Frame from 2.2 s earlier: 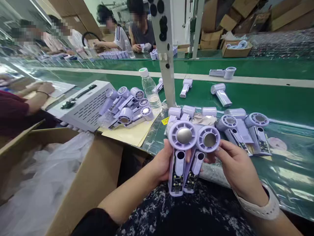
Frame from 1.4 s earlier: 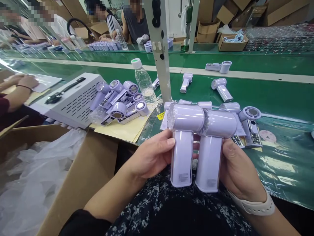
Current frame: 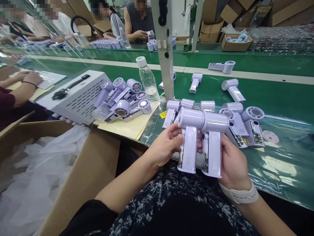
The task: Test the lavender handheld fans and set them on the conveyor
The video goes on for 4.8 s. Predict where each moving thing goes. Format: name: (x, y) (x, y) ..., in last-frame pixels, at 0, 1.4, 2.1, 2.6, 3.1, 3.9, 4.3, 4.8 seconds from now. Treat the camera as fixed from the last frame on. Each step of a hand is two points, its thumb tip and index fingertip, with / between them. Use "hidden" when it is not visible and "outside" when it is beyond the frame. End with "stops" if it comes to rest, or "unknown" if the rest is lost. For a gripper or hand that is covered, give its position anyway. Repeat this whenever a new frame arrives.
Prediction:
lavender handheld fan: (189, 138) (173, 134) (293, 129) outside hidden hidden hidden hidden
lavender handheld fan: (214, 140) (276, 133) outside outside hidden hidden hidden hidden
lavender handheld fan: (233, 89) (233, 89) (233, 89) (247, 92) (218, 100) (148, 119) (150, 117) (159, 118)
lavender handheld fan: (196, 82) (196, 82) (196, 82) (196, 82) (187, 89) (154, 112) (153, 106) (162, 103)
white charging cable: hidden (189, 152) (189, 152) (189, 152) (189, 152) (206, 150) (204, 147) (203, 143)
left hand: (188, 135)/(189, 127) (163, 133)/(147, 94) (174, 122)/(175, 115) (149, 130)/(153, 128) (153, 144)/(158, 141) (134, 117)/(154, 116) (118, 115)/(153, 117) (131, 117)/(165, 120)
right hand: (214, 131)/(207, 129) (255, 155)/(255, 99) (290, 132)/outside (257, 98)/(262, 94) unknown

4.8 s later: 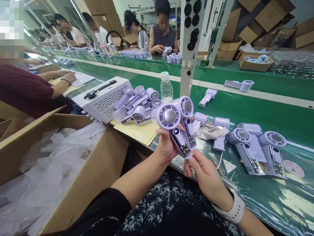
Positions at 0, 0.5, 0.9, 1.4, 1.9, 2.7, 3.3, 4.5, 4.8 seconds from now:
lavender handheld fan: (174, 128) (167, 132) (169, 131) (215, 128) (224, 139) (221, 149) (224, 146) (224, 148) (223, 154)
lavender handheld fan: (187, 119) (183, 123) (185, 125) (180, 127) (200, 136) (195, 140) (196, 139) (200, 142) (202, 145)
white charging cable: (219, 163) (220, 162) (221, 160) (197, 172) hidden hidden hidden hidden hidden
left hand: (156, 128)/(182, 133) (148, 129)/(177, 137) (156, 124)/(180, 131) (176, 127)/(181, 129) (203, 153)/(198, 141) (197, 150)/(194, 142) (197, 148)/(195, 140) (202, 158)/(198, 143) (207, 157)/(193, 142)
right hand: (190, 157)/(187, 168) (193, 155)/(193, 172) (195, 151)/(191, 161) (207, 143)/(205, 132) (217, 152)/(214, 143) (218, 154)/(212, 152) (218, 152)/(212, 148) (225, 151)/(218, 151) (230, 151)/(215, 152)

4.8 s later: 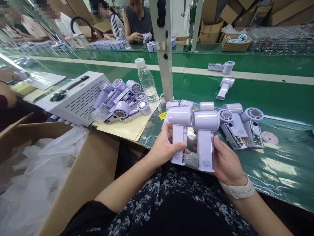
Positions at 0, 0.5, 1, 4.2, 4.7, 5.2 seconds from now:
lavender handheld fan: (179, 131) (180, 136) (178, 134) (176, 140) (153, 140) (152, 143)
lavender handheld fan: (225, 87) (225, 87) (225, 87) (258, 87) (216, 90) hidden
left hand: (190, 142)/(178, 130) (174, 123)/(179, 131) (179, 129)/(189, 139) (181, 147)/(186, 148) (136, 131)/(165, 137) (137, 129)/(166, 142)
right hand: (213, 133)/(199, 136) (213, 136)/(204, 138) (212, 134)/(202, 141) (237, 90)/(236, 93) (222, 109)/(216, 105) unknown

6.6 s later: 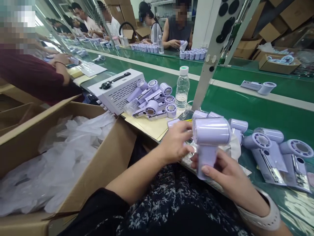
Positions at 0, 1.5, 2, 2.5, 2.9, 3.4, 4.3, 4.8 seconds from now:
lavender handheld fan: (210, 144) (216, 162) (213, 158) (211, 153) (244, 159) (243, 159) (208, 135) (222, 150)
lavender handheld fan: (174, 126) (180, 137) stops
translucent plastic bag: hidden hidden hidden hidden (202, 153) (207, 147) (178, 127) (178, 122)
left hand: (188, 139)/(193, 134) (170, 122)/(174, 118) (111, 130)/(109, 128) unknown
right hand: (200, 167)/(196, 156) (208, 185)/(206, 176) unknown

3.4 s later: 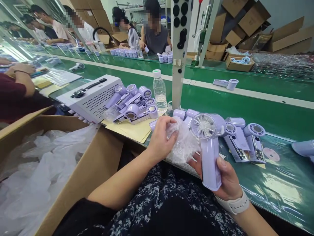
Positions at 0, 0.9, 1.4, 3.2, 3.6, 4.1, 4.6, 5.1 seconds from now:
lavender handheld fan: (209, 146) (182, 130) (197, 142) hidden hidden hidden hidden hidden
lavender handheld fan: (239, 132) (239, 132) (239, 132) (239, 132) (239, 132) (256, 129) (178, 140) (156, 124)
lavender handheld fan: (255, 140) (255, 140) (255, 140) (255, 140) (256, 133) (276, 129) (189, 139) (165, 117)
white charging cable: hidden hidden hidden (196, 164) (196, 164) (196, 164) (189, 156) (183, 150)
translucent plastic bag: (183, 141) (157, 127) (158, 122) hidden hidden hidden hidden hidden
left hand: (176, 133)/(176, 125) (155, 133)/(165, 130) (173, 133)/(171, 130) (138, 168)/(138, 170) (160, 171)/(160, 170) (189, 159)/(190, 158) (177, 135)/(185, 137) (138, 115)/(164, 125)
right hand: (213, 154)/(199, 152) (180, 135)/(177, 135) (197, 150)/(195, 149) (240, 137)/(240, 140) (235, 134)/(242, 142) (254, 133)/(255, 140) (194, 140)/(195, 125) (178, 150)/(175, 144)

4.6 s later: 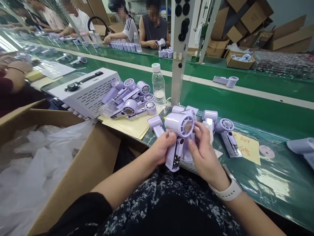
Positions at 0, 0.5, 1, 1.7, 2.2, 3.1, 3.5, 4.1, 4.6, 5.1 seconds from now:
lavender handheld fan: (177, 138) (154, 121) (171, 117) (160, 119) (164, 121) (214, 131) (210, 131) (210, 137) stops
lavender handheld fan: (189, 136) (165, 113) (186, 108) (175, 111) (178, 112) (187, 123) (187, 125) (183, 127) (186, 128) (186, 133)
white charging cable: (188, 154) (182, 147) (187, 146) (183, 147) (189, 144) hidden hidden hidden hidden hidden
left hand: (176, 133)/(184, 135) (136, 111)/(162, 122) (157, 108)/(177, 120) (146, 112)/(169, 124) (152, 117)/(174, 121) (190, 142)/(186, 131) (190, 142)/(184, 133) (186, 137)/(182, 133) (188, 138)/(185, 135) (184, 131)/(182, 131)
right hand: (193, 138)/(194, 123) (176, 147)/(173, 141) (184, 143)/(185, 153) (183, 144)/(184, 157) (187, 140)/(181, 147) (206, 143)/(203, 135) (203, 142)/(200, 137) (205, 142)/(200, 141) (206, 142)/(201, 141) (217, 136)/(201, 141)

